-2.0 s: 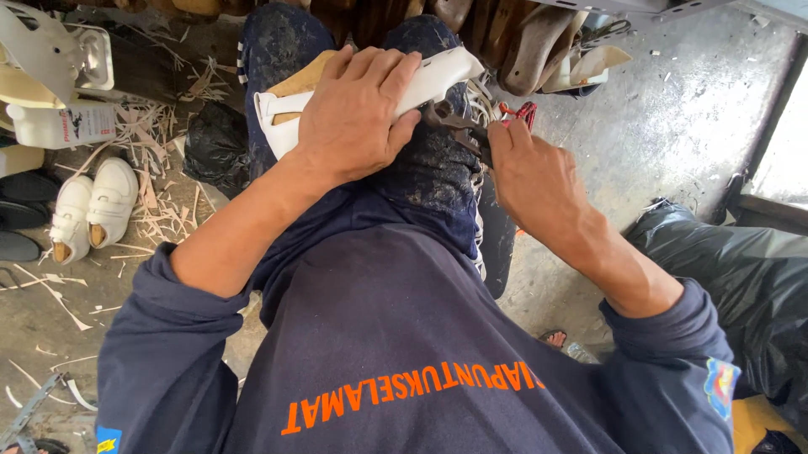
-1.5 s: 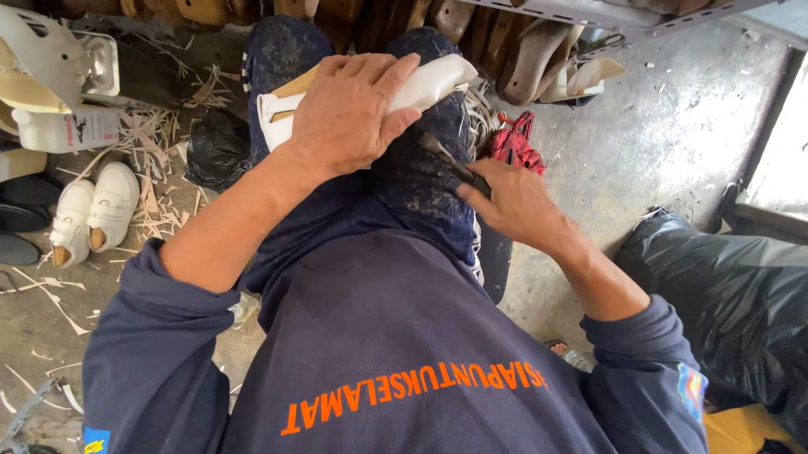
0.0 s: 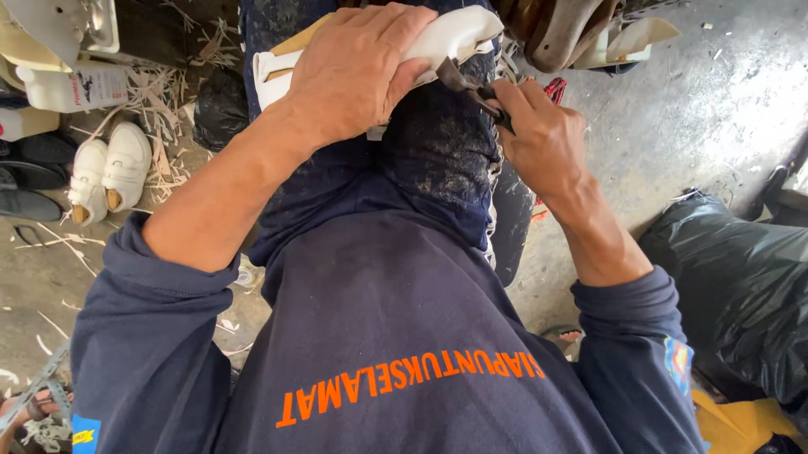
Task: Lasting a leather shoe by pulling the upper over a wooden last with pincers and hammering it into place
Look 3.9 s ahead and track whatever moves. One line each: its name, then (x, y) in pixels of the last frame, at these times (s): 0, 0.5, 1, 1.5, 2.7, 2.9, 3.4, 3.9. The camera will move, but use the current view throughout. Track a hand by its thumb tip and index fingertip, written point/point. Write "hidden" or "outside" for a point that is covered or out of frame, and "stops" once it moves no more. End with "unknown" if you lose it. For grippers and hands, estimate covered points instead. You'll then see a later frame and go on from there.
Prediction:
black-handled metal pincers: (482, 96) (480, 107) (482, 132) (500, 93) (480, 132) (482, 109) (501, 91) (485, 117)
left hand: (425, 60)/(431, 14) (434, 69)/(433, 23) (435, 61)/(441, 19) (439, 59)/(444, 17) (440, 62)/(442, 20) (440, 62)/(443, 22) (447, 51)/(451, 14) (450, 68)/(449, 33)
right hand: (502, 107)/(496, 90) (488, 119)/(492, 109) (482, 151)/(480, 135) (505, 112)/(510, 106) (483, 154)/(474, 127) (490, 135)/(480, 105) (506, 110)/(507, 106) (497, 133)/(497, 124)

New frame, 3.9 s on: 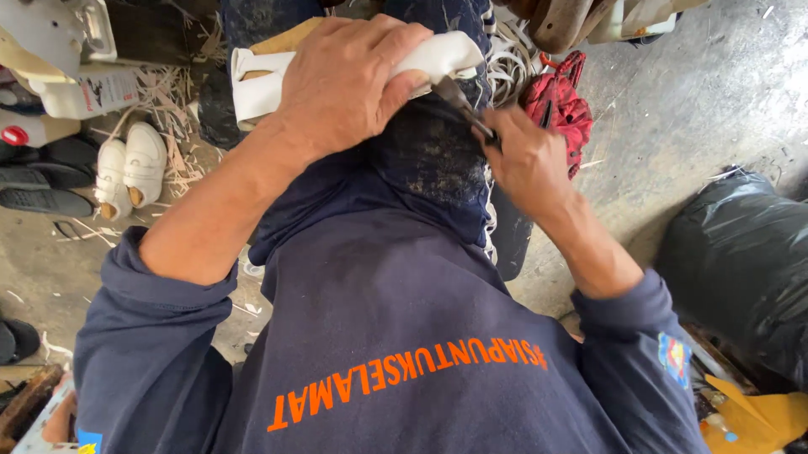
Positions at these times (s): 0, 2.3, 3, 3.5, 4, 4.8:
white leather shoe on wooden last: (356, 71) (345, 61) (361, 74) (361, 61) (363, 62) (349, 104)
black-handled metal pincers: (473, 116) (445, 230) stops
cobbler's hammer: hidden hidden (518, 82) (495, 81) (453, 79) (484, 145)
left hand: (424, 72)/(421, 33) (428, 68)/(417, 22) (408, 77)/(420, 28) (407, 74)/(424, 21) (408, 77)/(420, 27) (427, 112)/(386, 64)

